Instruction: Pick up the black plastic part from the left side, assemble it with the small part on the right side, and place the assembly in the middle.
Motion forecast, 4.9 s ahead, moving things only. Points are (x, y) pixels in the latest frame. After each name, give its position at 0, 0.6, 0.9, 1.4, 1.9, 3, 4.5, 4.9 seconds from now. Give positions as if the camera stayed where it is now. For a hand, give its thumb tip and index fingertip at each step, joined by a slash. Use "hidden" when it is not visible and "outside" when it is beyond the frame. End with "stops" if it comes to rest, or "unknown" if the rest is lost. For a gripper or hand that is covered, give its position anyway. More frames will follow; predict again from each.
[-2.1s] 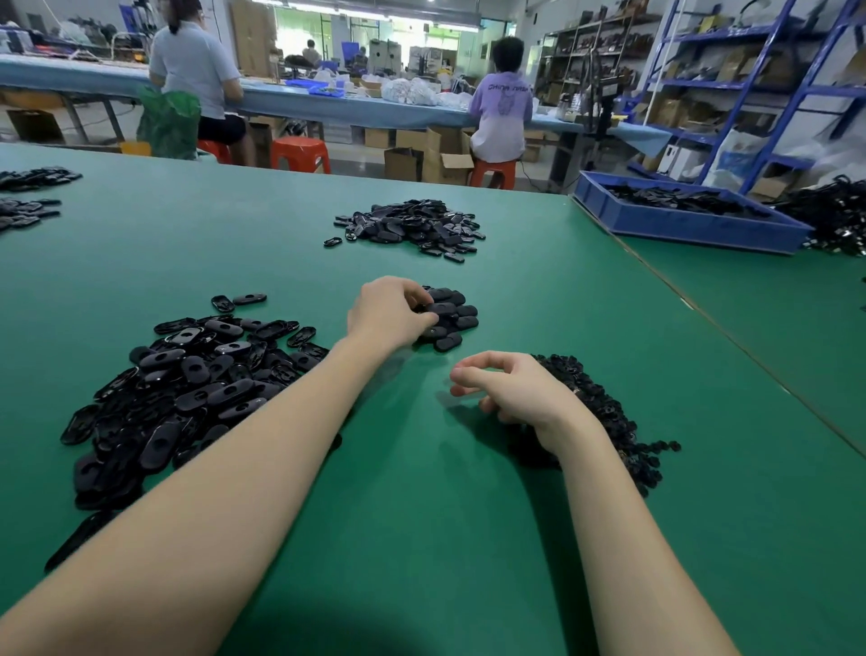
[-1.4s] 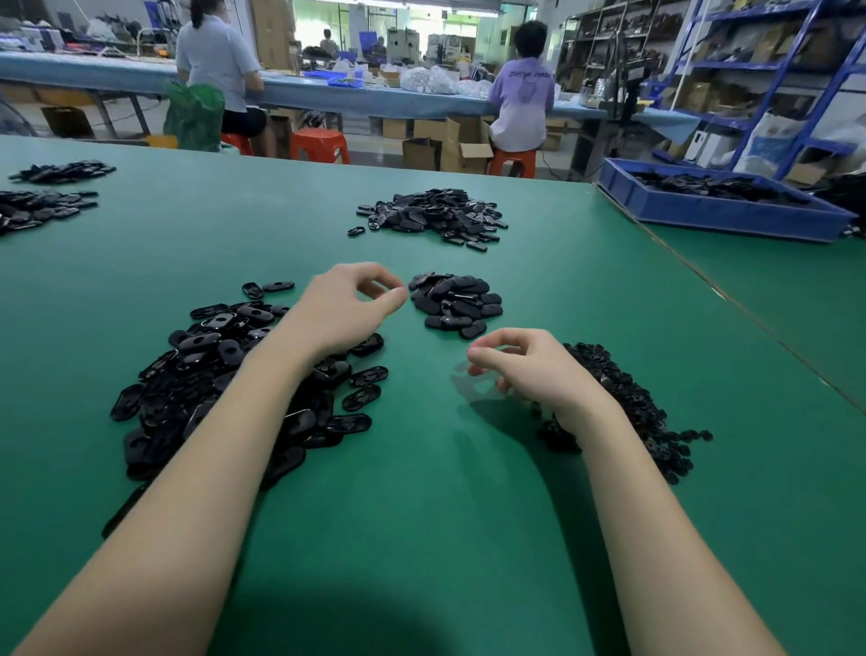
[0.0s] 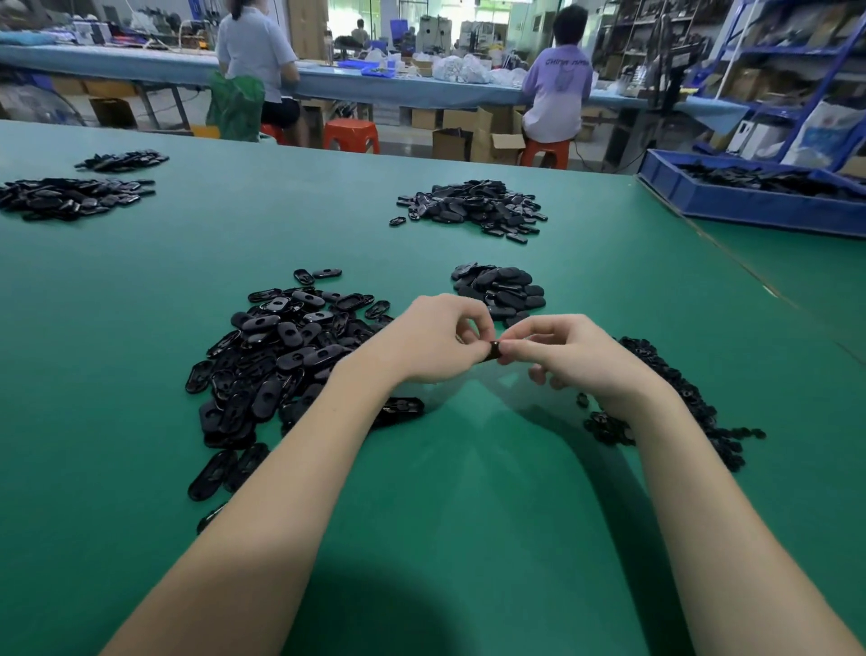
black oval plastic shell: (492, 350) (523, 366) (521, 367) (514, 359) (494, 340) hidden (520, 318) (517, 316)
small black round insert: hidden hidden hidden (525, 367) (523, 363) (526, 359) (524, 319) (520, 316)
left hand: (490, 345)/(493, 346) (512, 380)/(523, 363) (506, 387)/(522, 363) (505, 373)/(506, 352) (492, 340)/(492, 326) (463, 326)/(464, 309) (508, 324)/(518, 309) (506, 320)/(514, 307)
right hand: (502, 344)/(500, 350) (578, 390)/(579, 383) (583, 396)/(574, 386) (552, 370)/(540, 367) (527, 363)/(521, 354) (534, 356)/(525, 357) (525, 314)/(532, 316) (525, 305)/(531, 317)

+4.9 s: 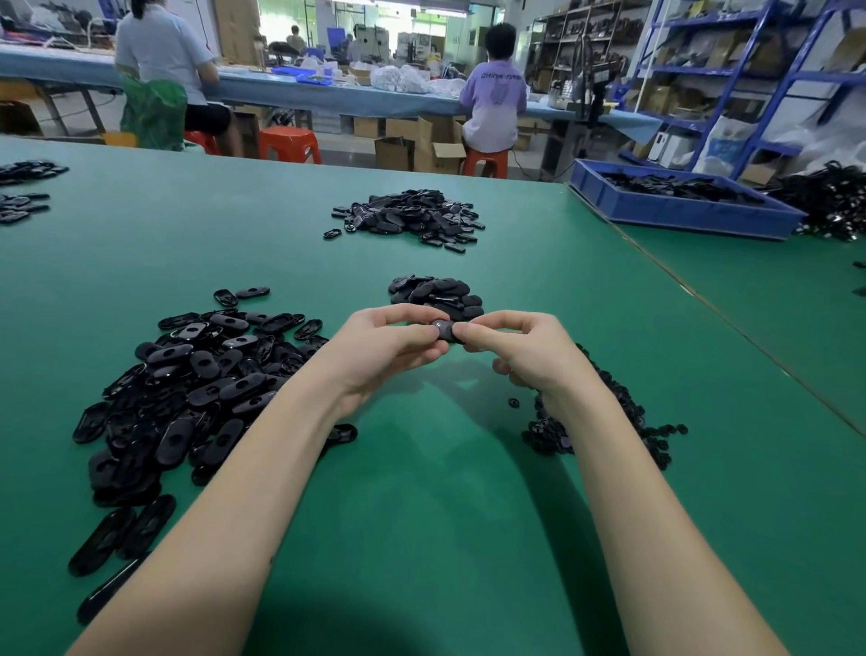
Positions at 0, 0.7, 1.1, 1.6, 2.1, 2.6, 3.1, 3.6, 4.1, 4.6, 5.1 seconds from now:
black oval plastic shell: (447, 331) (441, 336) (445, 346) (444, 354) (444, 330) (430, 311) hidden hidden hidden hidden hidden
small black round insert: (451, 331) (445, 336) (450, 346) (447, 354) hidden hidden hidden hidden hidden hidden hidden
black oval plastic shell: (342, 380) (342, 380) (342, 380) (342, 380) (342, 380) (342, 380) (342, 380) (342, 380) (352, 370) (384, 351) (440, 363)
left hand: (438, 336)/(444, 323) (441, 347)/(439, 334) (448, 357)/(444, 345) (445, 362)/(441, 352) (442, 341)/(436, 330) (442, 316)/(432, 303) (449, 365)/(448, 368) (331, 339)/(363, 337) (362, 367)/(362, 357) (380, 336)/(393, 327) (436, 367)/(435, 350)
right hand: (454, 320)/(463, 331) (451, 340)/(462, 344) (455, 347)/(468, 352) (448, 358)/(463, 360) (460, 353)/(469, 351) (458, 369)/(464, 373) (495, 329)/(490, 342) (442, 342)/(441, 352) (439, 362)/(442, 369) (463, 365)/(463, 376) (511, 406)/(503, 395)

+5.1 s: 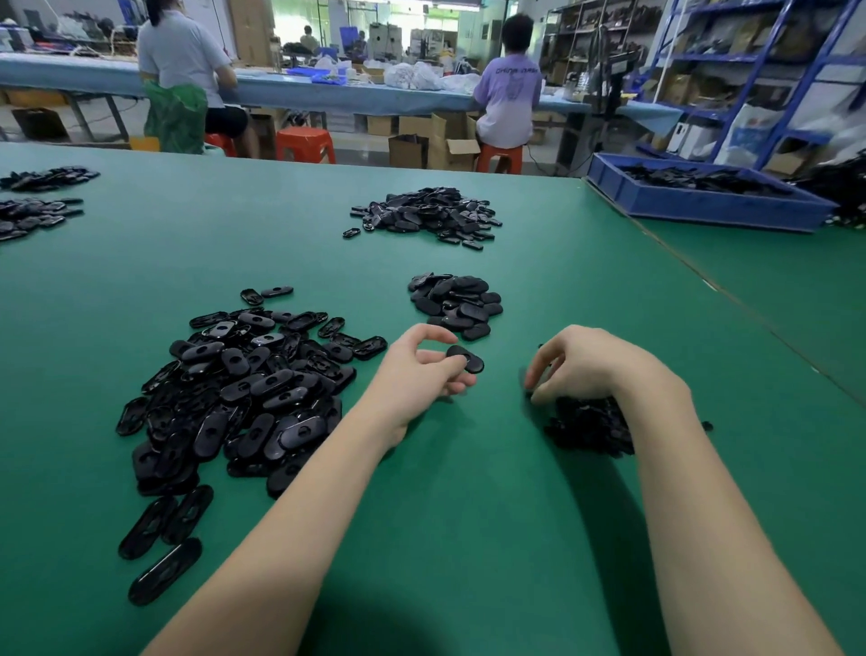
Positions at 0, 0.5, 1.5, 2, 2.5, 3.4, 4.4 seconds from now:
black oval plastic shell: (464, 360) (466, 350) (481, 334) (483, 335) (482, 334) (474, 339) (463, 340)
small black round insert: (530, 392) (511, 385) (485, 332) (486, 334) (484, 331) (479, 340) (468, 340)
left hand: (458, 363)/(457, 347) (458, 369)/(452, 353) (473, 339)/(467, 325) (475, 342)/(472, 328) (474, 342)/(468, 329) (475, 352)/(473, 335) (466, 356)/(463, 341)
right hand: (533, 402)/(524, 391) (514, 376)/(510, 386) (485, 333)/(495, 326) (484, 342)/(500, 335) (483, 337)/(497, 330) (481, 344)/(491, 342) (473, 343)/(478, 344)

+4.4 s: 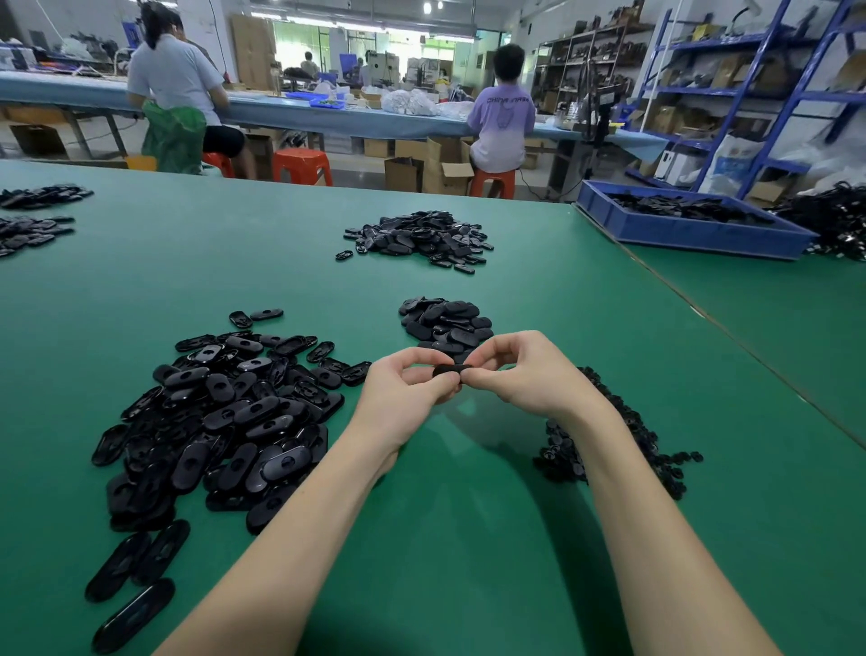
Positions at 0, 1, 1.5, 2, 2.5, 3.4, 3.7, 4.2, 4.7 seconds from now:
black oval plastic shell: (451, 371) (460, 375) (452, 316) hidden hidden hidden hidden hidden hidden
black oval plastic shell: hidden hidden hidden hidden (359, 371) (461, 361) (478, 381) (473, 384) (470, 383)
left hand: (455, 384)/(452, 369) (455, 389)/(459, 370) (456, 317)/(446, 308) (464, 350)/(456, 350) (365, 367)/(358, 352) (444, 369)/(444, 365) (479, 392)/(487, 395) (476, 392)/(473, 386) (469, 393)/(464, 390)
right hand: (462, 371)/(467, 372) (468, 359)/(473, 361) (472, 375)/(475, 396) (471, 368)/(471, 396) (463, 380)/(469, 402) (471, 368)/(465, 358) (481, 373)/(478, 380) (555, 405)/(535, 395) (550, 383)/(538, 378)

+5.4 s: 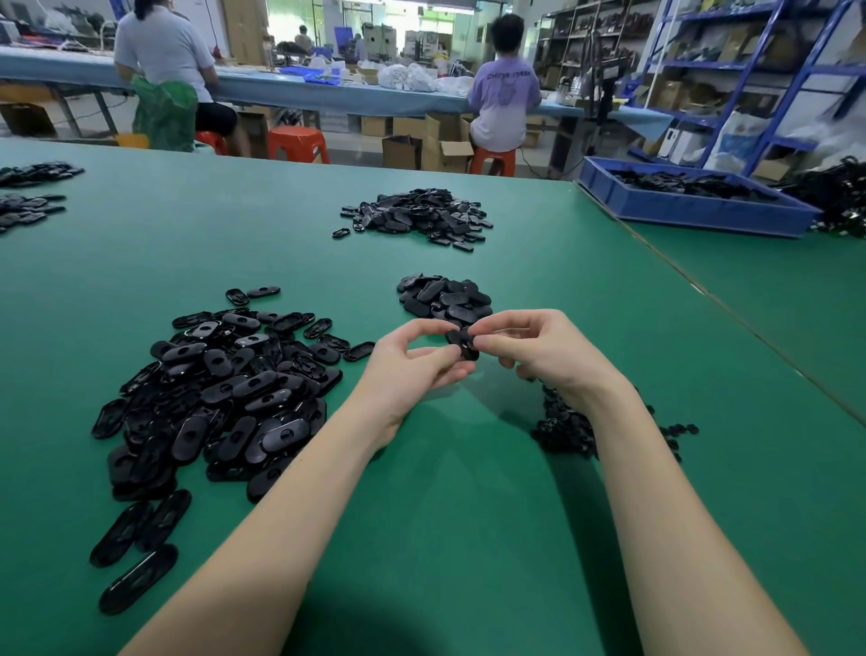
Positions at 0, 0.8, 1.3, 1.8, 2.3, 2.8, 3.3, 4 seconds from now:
black oval plastic shell: (467, 346) (457, 339) (457, 336) (458, 333) (458, 328) (457, 335) (463, 329) (457, 339)
right hand: (476, 343)/(471, 339) (468, 335)/(468, 335) (466, 334)/(465, 331) (466, 328)/(466, 328) (468, 315)/(467, 327) (464, 328)/(472, 342) (466, 326)/(455, 333) (462, 338)/(467, 339)

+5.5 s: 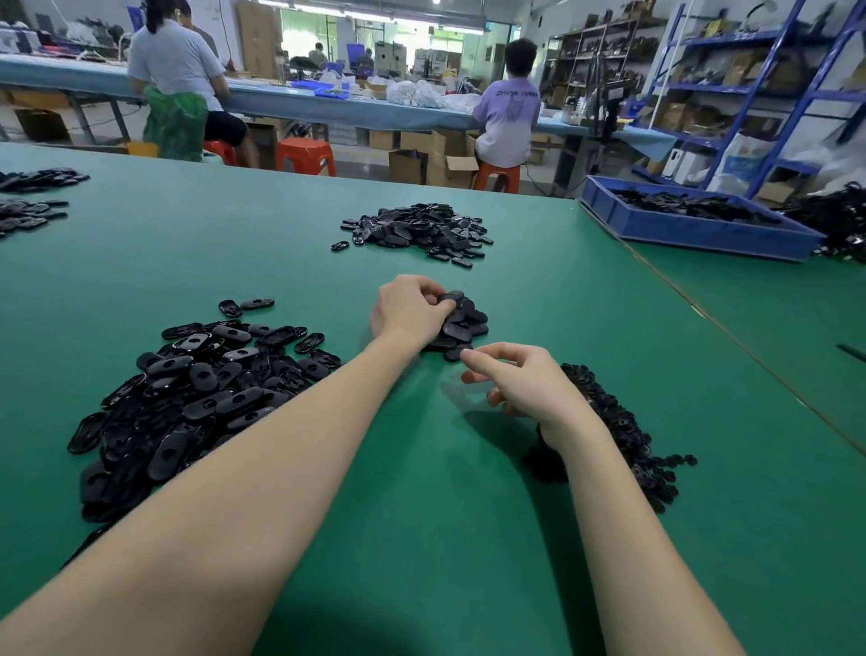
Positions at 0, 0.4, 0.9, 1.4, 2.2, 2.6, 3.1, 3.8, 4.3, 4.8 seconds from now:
black oval plastic shell: hidden hidden hidden hidden hidden (311, 341) (432, 359) (441, 358) (440, 358) (437, 348)
small black round insert: hidden hidden hidden hidden hidden hidden hidden (515, 389) (465, 349) (447, 343)
left hand: (453, 297)/(446, 290) (457, 299)/(439, 290) (399, 354)/(408, 355) (336, 367)/(309, 354) (327, 359)/(306, 337) (319, 354)/(313, 325) (440, 377)/(440, 344) (427, 366)/(431, 346) (427, 365)/(430, 344) (433, 360)/(427, 337)
right hand: (463, 348)/(465, 361) (460, 357)/(460, 367) (417, 386)/(418, 393) (408, 394)/(411, 403) (408, 392)/(409, 400) (408, 391)/(409, 401) (441, 365)/(442, 357) (523, 382)/(518, 379) (470, 351)/(470, 351) (455, 342)/(455, 343)

